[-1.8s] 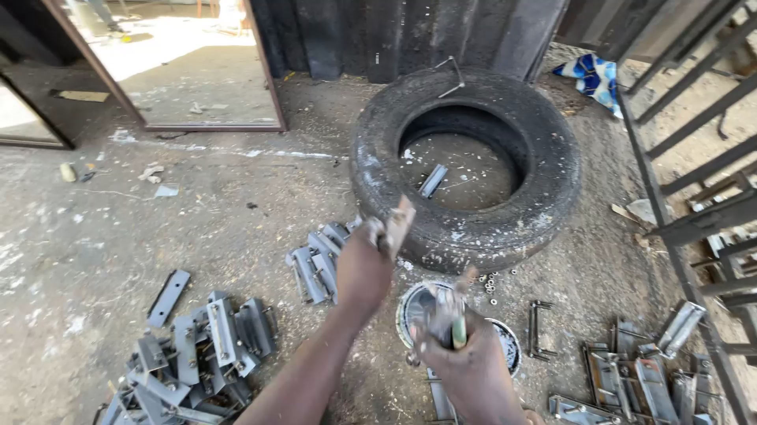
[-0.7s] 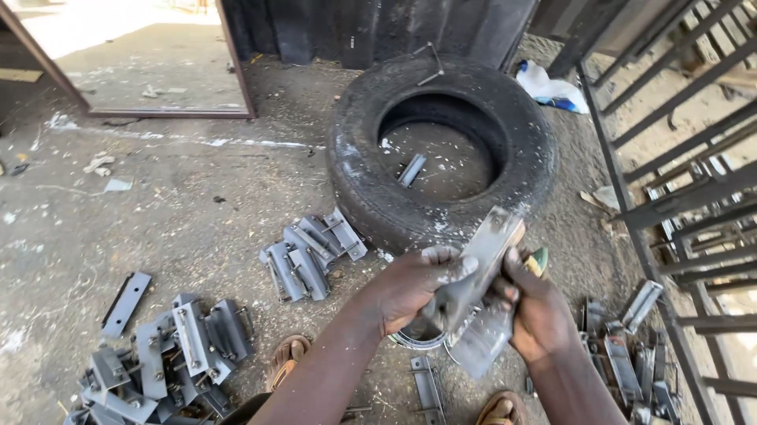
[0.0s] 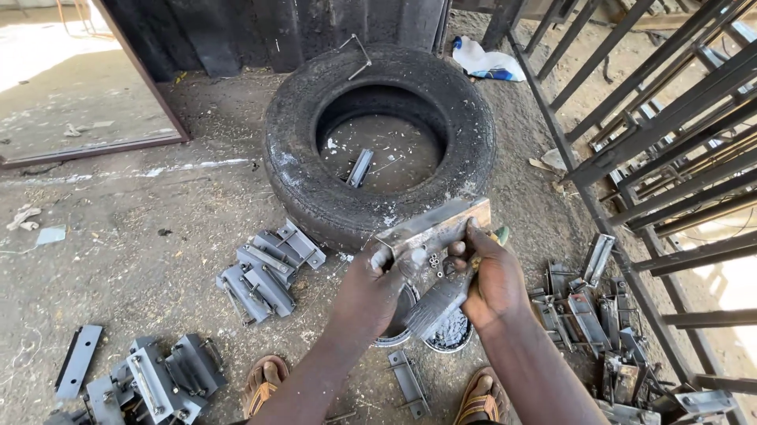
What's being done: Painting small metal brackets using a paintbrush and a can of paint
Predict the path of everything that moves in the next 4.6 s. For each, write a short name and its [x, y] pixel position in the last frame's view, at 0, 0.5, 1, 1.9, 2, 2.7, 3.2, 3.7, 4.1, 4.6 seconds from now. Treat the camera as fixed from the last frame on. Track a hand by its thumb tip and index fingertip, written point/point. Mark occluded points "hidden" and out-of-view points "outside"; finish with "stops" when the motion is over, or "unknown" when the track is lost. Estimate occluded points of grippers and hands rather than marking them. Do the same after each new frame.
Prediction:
metal angle bracket with holes: [433, 231] [328, 222] [265, 200] [277, 210] [291, 210] [318, 202] [383, 217] [375, 191] [360, 207] [387, 216]
paintbrush with green-tipped yellow handle: [459, 281] [418, 281] [394, 291] [399, 301] [413, 310] [400, 292] [472, 216] [501, 195] [512, 186] [502, 198]
left hand: [413, 261]/[418, 255] [302, 234]/[317, 238] [255, 216]/[266, 228] [254, 213]/[269, 220] [268, 213]/[278, 219] [278, 219]/[289, 213] [345, 230]/[340, 227] [334, 227]/[344, 214] [309, 227]/[325, 212] [351, 242]/[367, 236]
right hand: [466, 230]/[474, 233] [411, 252]/[416, 280] [390, 298]/[394, 289] [398, 302]/[403, 297] [413, 306]/[416, 306] [401, 291]/[406, 280] [475, 222]/[473, 203] [521, 184]/[490, 177] [531, 179]/[521, 184] [496, 197]/[488, 192]

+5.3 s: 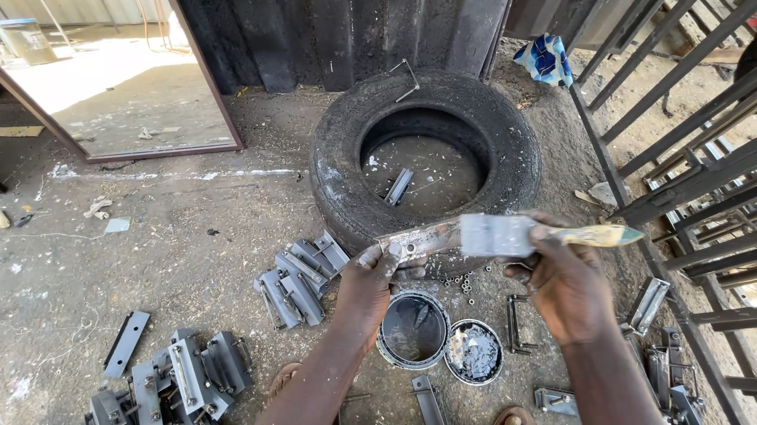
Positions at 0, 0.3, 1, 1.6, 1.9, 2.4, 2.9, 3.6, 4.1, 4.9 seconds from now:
metal angle bracket with holes: [432, 241] [433, 252] [405, 210] [424, 240] [427, 242] [424, 231] [424, 228] [430, 239] [433, 239] [369, 217]
paintbrush with green-tipped yellow handle: [545, 236] [500, 244] [550, 227] [509, 234] [522, 233] [451, 263] [534, 235] [535, 229] [538, 225] [418, 317]
left hand: [398, 251]/[406, 253] [395, 254]/[402, 255] [366, 237]/[380, 236] [396, 235]/[410, 264] [397, 233]/[416, 256] [385, 271]/[388, 248] [382, 233]/[396, 261] [413, 255]/[421, 265] [404, 253]/[407, 266] [342, 232]/[356, 253]
right hand: [533, 236]/[532, 228] [490, 243]/[482, 227] [546, 221]/[538, 207] [495, 234]/[493, 218] [503, 230]/[501, 215] [442, 273]/[437, 245] [514, 236]/[512, 218] [520, 228]/[518, 212] [521, 224]/[519, 209] [412, 326]/[413, 327]

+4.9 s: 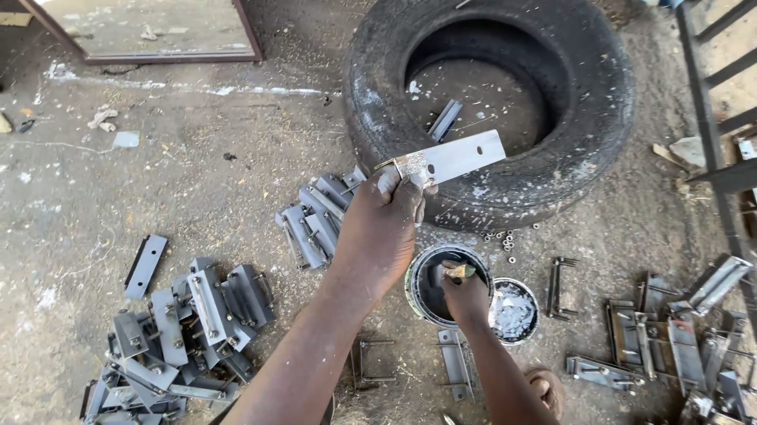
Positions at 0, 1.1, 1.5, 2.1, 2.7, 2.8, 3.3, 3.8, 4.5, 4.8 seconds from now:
metal angle bracket with holes: [450, 159] [481, 169] [538, 196] [555, 219] [547, 214] [551, 212] [555, 209] [552, 210] [581, 234] [578, 234]
paintbrush with green-tipped yellow handle: [457, 273] [513, 278] [704, 237] [665, 221] outside [691, 238] outside [750, 230] [744, 224] [736, 221]
left hand: [409, 176]/[425, 205] [441, 191]/[449, 205] [490, 210]/[486, 242] [507, 227]/[510, 249] [488, 223]/[494, 244] [492, 223]/[498, 241] [494, 219]/[498, 239] [496, 227]/[506, 236] [493, 250]/[499, 257] [498, 251]/[502, 254]
right hand: [449, 282]/[448, 282] [504, 278]/[507, 267] [707, 243]/[702, 243] [652, 228]/[648, 201] [730, 230]/[736, 203] [680, 240]/[683, 211] outside [730, 229]/[736, 204] [727, 225]/[714, 205] [708, 221]/[699, 194]

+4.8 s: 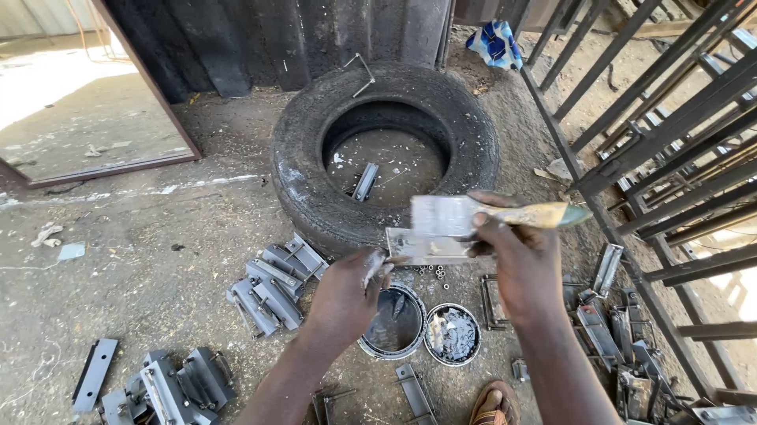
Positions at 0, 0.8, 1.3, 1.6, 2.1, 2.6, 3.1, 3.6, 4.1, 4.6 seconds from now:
metal angle bracket with holes: [433, 247] [436, 249] [426, 244] [426, 250] [426, 253] [413, 248] [385, 244] [348, 229] [358, 224] [398, 243]
paintbrush with green-tipped yellow handle: [494, 216] [491, 220] [500, 226] [467, 222] [469, 223] [513, 235] [459, 264] [389, 308] [412, 305] [516, 242]
left hand: [381, 272]/[385, 274] [379, 284]/[381, 254] [375, 275]/[388, 267] [380, 273]/[391, 267] [377, 272]/[390, 261] [372, 270]/[383, 261] [344, 256]/[354, 245] [311, 242]/[322, 232] [315, 249]/[324, 233] [347, 256]/[355, 241]
right hand: [477, 220]/[475, 203] [473, 225]/[470, 207] [490, 229]/[480, 223] [455, 229]/[450, 204] [456, 229]/[453, 204] [504, 236]/[496, 237] [448, 272]/[451, 276] [379, 314]/[392, 320] [401, 304]/[408, 318] [520, 240]/[511, 239]

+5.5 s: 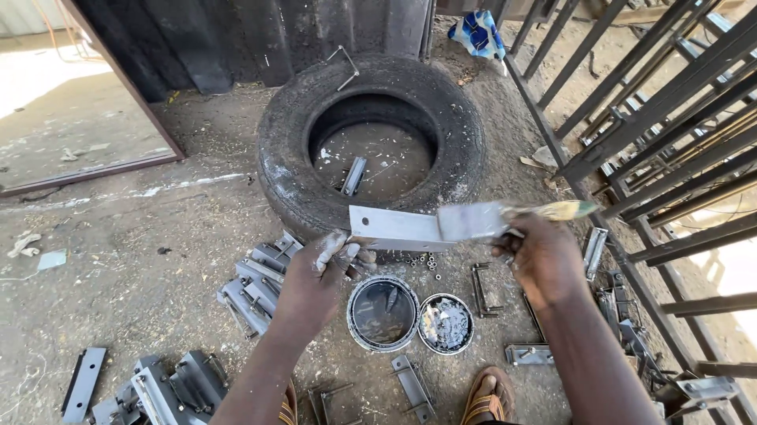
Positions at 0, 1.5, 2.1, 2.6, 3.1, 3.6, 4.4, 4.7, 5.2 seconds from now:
metal angle bracket with holes: [399, 229] [406, 239] [431, 257] [442, 274] [432, 264] [402, 239] [416, 239] [407, 243] [394, 242]
paintbrush with green-tipped yellow handle: [513, 216] [510, 237] [471, 230] [474, 228] [494, 238] [514, 228] [499, 221] [451, 232] [434, 248]
left hand: [357, 247]/[364, 244] [359, 250]/[369, 245] [382, 283]/[387, 259] [398, 279]/[413, 280] [389, 276]/[394, 264] [355, 248]/[362, 248] [379, 258]/[383, 269] [378, 254]/[381, 263] [359, 258]/[366, 263]
right hand: [512, 218]/[511, 216] [503, 243]/[498, 236] [469, 232]/[459, 223] [463, 241]/[456, 219] [476, 247]/[467, 235] [502, 234]/[500, 222] [498, 234]/[494, 220] [441, 255]/[436, 230] [442, 261]/[433, 244]

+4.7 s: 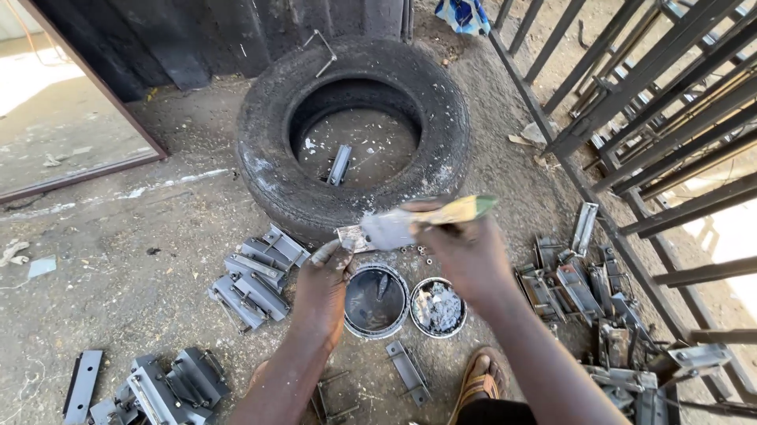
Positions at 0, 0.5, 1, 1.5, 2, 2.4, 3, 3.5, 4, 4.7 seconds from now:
metal angle bracket with holes: [384, 234] [375, 233] [364, 216] [364, 225] [362, 248] [360, 265] [348, 280] [318, 265] [289, 233] [281, 230]
paintbrush with green-tipped yellow handle: [426, 220] [409, 237] [505, 196] [389, 244] [368, 270] [380, 251] [392, 241] [408, 287] [374, 292] [379, 294]
left hand: [356, 246]/[359, 255] [340, 251]/[347, 256] [322, 253]/[330, 253] [347, 263]/[360, 256] [341, 274]/[358, 271] [327, 266]/[333, 276] [333, 288]/[328, 293] [287, 273]/[290, 281] [270, 253]/[274, 250] [268, 246]/[277, 251]
right hand: [417, 243]/[412, 218] [418, 250]/[408, 233] [495, 196]/[488, 183] [370, 263]/[370, 265] [367, 273]/[362, 262] [385, 261]/[379, 245] [384, 260]/[385, 253] [401, 274]/[401, 283] [371, 304]/[379, 287] [371, 311]/[380, 299]

